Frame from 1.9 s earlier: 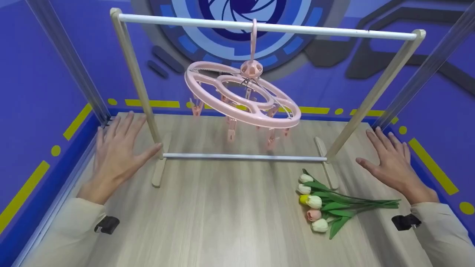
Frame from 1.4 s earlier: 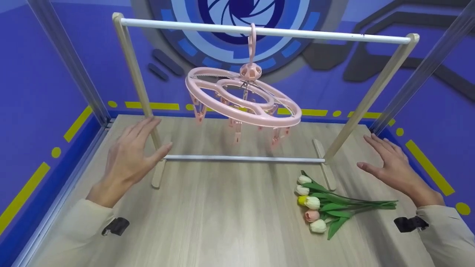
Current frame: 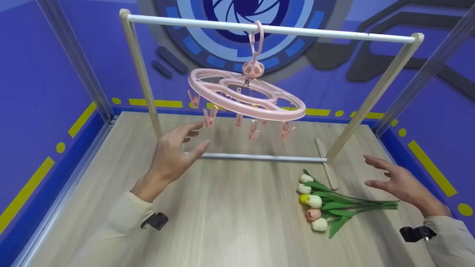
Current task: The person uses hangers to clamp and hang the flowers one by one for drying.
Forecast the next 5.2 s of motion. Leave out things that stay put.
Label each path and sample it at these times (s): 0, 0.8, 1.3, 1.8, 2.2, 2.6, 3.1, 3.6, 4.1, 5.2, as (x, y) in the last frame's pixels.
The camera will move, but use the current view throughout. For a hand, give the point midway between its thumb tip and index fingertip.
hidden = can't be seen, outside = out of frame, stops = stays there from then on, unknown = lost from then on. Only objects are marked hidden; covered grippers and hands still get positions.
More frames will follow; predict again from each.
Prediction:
yellow tulip: (338, 201) (338, 201) (338, 201) (338, 201) (338, 201) (338, 200) (340, 190) (334, 178) (322, 171) (293, 161)
left hand: (208, 137) (212, 125) (214, 122) (222, 124) (226, 125) (227, 127) (226, 128) (227, 130) (231, 132) (241, 137)
right hand: (365, 172) (361, 188) (358, 199) (359, 206) (358, 205) (359, 205) (359, 193) (351, 183) (341, 177) (315, 165)

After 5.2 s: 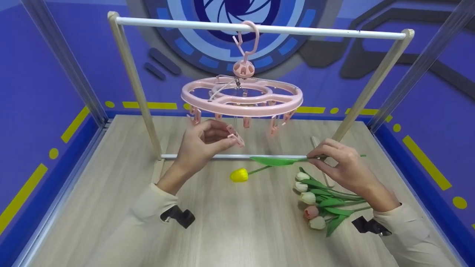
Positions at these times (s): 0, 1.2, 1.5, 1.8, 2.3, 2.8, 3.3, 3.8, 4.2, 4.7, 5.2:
yellow tulip: (288, 161) (264, 158) (261, 157) (258, 157) (252, 156) (249, 156) (249, 156) (249, 156) (253, 155) (260, 154) (270, 152)
left hand: (235, 138) (244, 141) (245, 142) (247, 142) (250, 143) (252, 143) (253, 143) (254, 143) (248, 145) (226, 146) (215, 138)
right hand: (310, 164) (288, 158) (285, 158) (283, 156) (276, 156) (271, 155) (270, 156) (270, 157) (275, 156) (284, 153) (293, 150)

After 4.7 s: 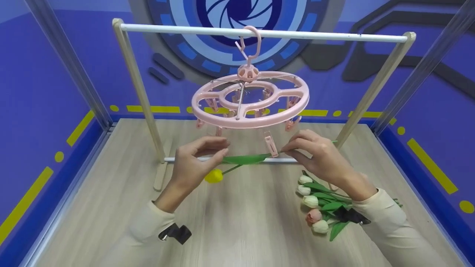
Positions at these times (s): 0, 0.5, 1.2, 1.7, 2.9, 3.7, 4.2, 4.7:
yellow tulip: (263, 157) (272, 156) (278, 152) (282, 146) (272, 147) stops
left hand: (229, 149) (218, 141) (235, 143) (239, 148) (235, 150) stops
right hand: (287, 157) (296, 153) (302, 151) (307, 148) (341, 151) (348, 171) (348, 183) (349, 195)

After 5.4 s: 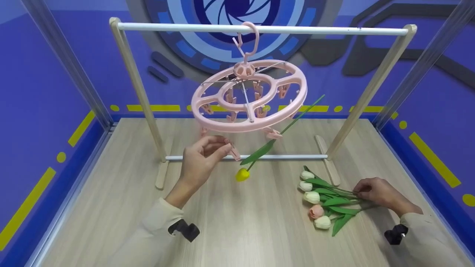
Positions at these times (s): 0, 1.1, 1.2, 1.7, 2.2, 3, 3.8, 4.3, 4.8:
white tulip: (339, 189) (331, 174) (327, 174) (313, 172) (297, 177) (271, 169) (255, 166) (249, 165) (248, 166)
right hand: (357, 197) (354, 179) (352, 178) (338, 176) (322, 176) (296, 166) (278, 162) (273, 162) (273, 163)

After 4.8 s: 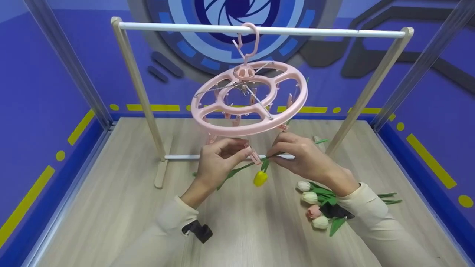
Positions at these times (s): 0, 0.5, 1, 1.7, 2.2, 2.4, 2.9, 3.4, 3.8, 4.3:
white tulip: (247, 165) (247, 165) (258, 164) (272, 160) (276, 160) (277, 159) (278, 155) (281, 150) (283, 148) (283, 147)
left hand: (252, 150) (251, 149) (235, 151) (222, 149) (235, 147) (236, 147) (235, 148) (234, 154) (240, 158) (242, 159)
right hand: (272, 162) (272, 163) (280, 161) (296, 153) (302, 150) (303, 149) (304, 148) (309, 146) (314, 145) (333, 136)

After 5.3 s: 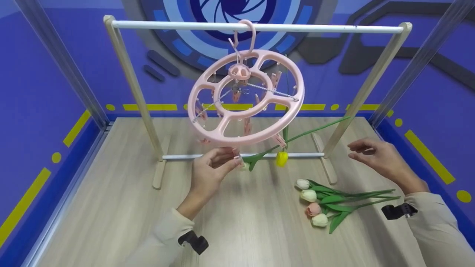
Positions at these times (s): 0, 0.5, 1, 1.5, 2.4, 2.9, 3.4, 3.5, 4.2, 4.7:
pale pink-white tulip: (335, 193) (335, 193) (335, 193) (336, 192) (335, 182) (328, 173) (316, 177) (312, 178) (288, 179) (270, 174)
right hand: (350, 154) (349, 174) (348, 191) (350, 197) (352, 188) (347, 177) (335, 179) (331, 179) (307, 178) (288, 172)

